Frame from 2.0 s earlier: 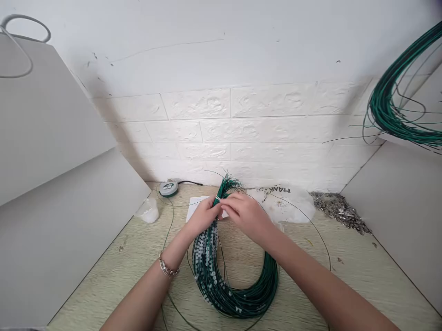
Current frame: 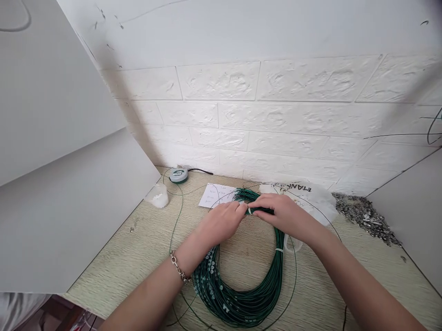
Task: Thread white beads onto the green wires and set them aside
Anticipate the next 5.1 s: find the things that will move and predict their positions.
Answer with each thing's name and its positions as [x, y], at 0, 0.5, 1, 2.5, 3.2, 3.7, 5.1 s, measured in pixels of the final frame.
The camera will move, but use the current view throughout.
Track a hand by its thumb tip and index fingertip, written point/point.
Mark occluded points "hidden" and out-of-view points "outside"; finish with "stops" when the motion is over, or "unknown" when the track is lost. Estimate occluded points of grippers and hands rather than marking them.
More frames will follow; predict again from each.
coil of green wires with white beads: [215, 291] [212, 292] [213, 299] [209, 287] [208, 286] [211, 287] [209, 283]
white rubber band: [249, 211] [248, 211] [252, 217] [250, 215] [266, 224] [258, 217] [288, 246]
left hand: [240, 215]/[243, 212] [242, 216]/[243, 213] [247, 220]/[244, 216] [235, 210]/[240, 206] [234, 208]/[240, 204] [234, 209]/[241, 206] [233, 205]/[234, 201]
right hand: [256, 211]/[245, 211] [252, 209]/[249, 212] [252, 216]/[254, 218] [250, 211]/[258, 217] [287, 230]/[292, 241] [259, 213]/[261, 218] [320, 275]/[319, 283]

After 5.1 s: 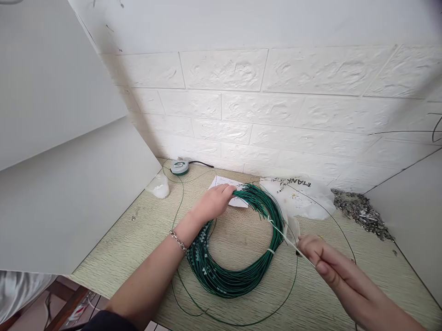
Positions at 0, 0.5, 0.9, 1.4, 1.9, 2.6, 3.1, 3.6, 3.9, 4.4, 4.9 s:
coil of green wires with white beads: [207, 268] [205, 270] [204, 268] [200, 259] [200, 263] [202, 268] [204, 268] [205, 269] [206, 272] [218, 278] [219, 282]
white rubber band: [285, 236] [305, 223] [353, 236] hidden hidden hidden hidden hidden hidden hidden hidden
single loose green wire: hidden hidden hidden hidden hidden [186, 216] [147, 211] [139, 190] [142, 184] [146, 236] [175, 216]
left hand: [232, 197]/[234, 193] [233, 196]/[234, 194] [228, 193]/[230, 192] [208, 171]/[207, 179] [224, 178]/[222, 184] [210, 180]/[212, 186] [177, 179]/[179, 176] [144, 173]/[149, 172] [160, 171]/[156, 168] [183, 210]/[183, 215] [226, 202]/[221, 178]
right hand: [313, 263]/[312, 270] [327, 235]/[322, 238] [354, 237]/[347, 242] [255, 169]/[252, 172] [203, 195]/[203, 180] [212, 194]/[206, 191] [217, 194]/[213, 191] [218, 196]/[213, 195] [218, 197]/[214, 196] [230, 199]/[225, 200] [230, 199]/[224, 196]

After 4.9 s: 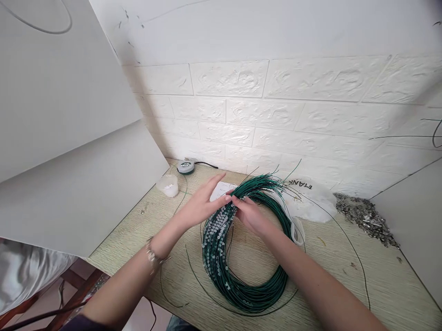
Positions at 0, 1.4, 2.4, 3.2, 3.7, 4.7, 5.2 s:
coil of green wires with white beads: [218, 270] [211, 263] stops
pair of green wires with white beads: hidden [234, 200] [246, 198] [268, 184] [274, 178] [260, 183] [261, 183]
left hand: [227, 198]/[224, 176] [229, 202]/[227, 208] [223, 198]/[229, 203] [223, 197]/[219, 205] stops
right hand: [232, 196]/[226, 194] [236, 192]/[235, 200] [248, 187]/[244, 193] [272, 170]/[267, 178] [278, 168]/[272, 170] [264, 181]/[260, 175] [264, 182]/[260, 175]

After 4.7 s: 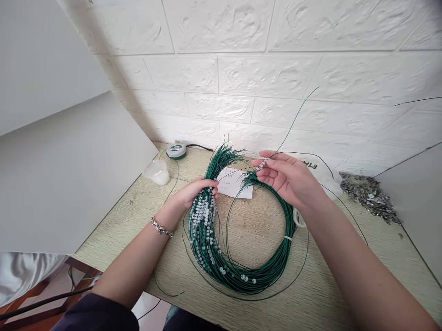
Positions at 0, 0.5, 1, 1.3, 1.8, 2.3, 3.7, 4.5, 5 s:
pair of green wires with white beads: [261, 165] [262, 165] [262, 166] [264, 164] [264, 162] [266, 162] [234, 181] [231, 183] [231, 184]
left hand: [219, 184]/[214, 193] [218, 184]/[215, 193] [219, 185]/[214, 193] [219, 184]/[214, 192] [219, 184]/[214, 192] [219, 184]/[214, 192] [236, 176]/[236, 186] [234, 183]/[230, 191] [233, 184]/[228, 193]
right hand: [266, 163]/[261, 155] [265, 164]/[261, 156] [262, 166]/[259, 156] [262, 167]/[261, 155] [262, 165]/[263, 155] [264, 163]/[266, 155] [232, 183]/[232, 179] [233, 183]/[232, 184] [231, 185]/[229, 186]

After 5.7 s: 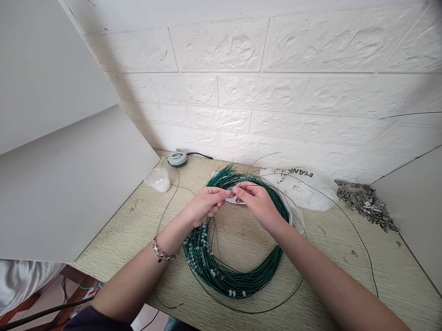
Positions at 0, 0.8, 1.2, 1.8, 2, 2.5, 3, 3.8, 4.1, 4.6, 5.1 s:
pair of green wires with white beads: [231, 192] [230, 191] [231, 193] [228, 192] [227, 190] [224, 188] [215, 186] [209, 246] [210, 251] [214, 234] [220, 268]
left hand: [233, 193]/[230, 199] [232, 193]/[232, 199] [232, 194]/[232, 201] [230, 193]/[229, 199] [228, 191]/[227, 196] [224, 186]/[225, 192] [214, 181]/[215, 185] [189, 174]/[186, 176] [184, 171]/[182, 173] [180, 160]/[178, 162] [222, 166]/[220, 173]
right hand: [234, 188]/[232, 191] [232, 190]/[229, 194] [232, 192]/[230, 197] [332, 141]/[328, 147] [317, 163]/[318, 173] [306, 185]/[303, 185] [259, 194]/[259, 206] [243, 284]/[243, 285] [245, 272]/[248, 279] [248, 250]/[250, 260] [256, 255]/[264, 268]

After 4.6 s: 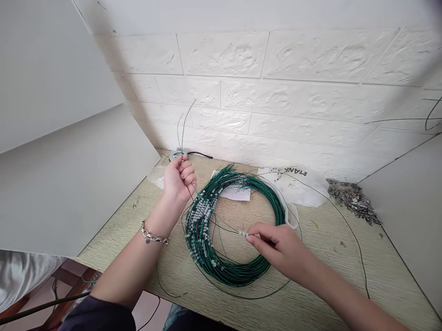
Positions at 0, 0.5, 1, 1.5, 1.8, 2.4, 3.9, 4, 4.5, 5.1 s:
pair of green wires with white beads: [218, 225] [225, 253] [238, 272] [256, 258] [251, 272] outside outside outside [437, 285] [359, 256]
left hand: [185, 157]/[184, 159] [226, 162]/[224, 169] [240, 228]/[250, 239] [261, 267]/[244, 279] [257, 280]/[239, 295] unknown
right hand: [249, 238]/[251, 248] [257, 242]/[264, 254] [255, 260]/[254, 271] [264, 262]/[256, 262] [271, 254]/[262, 252] [273, 248]/[265, 247] unknown

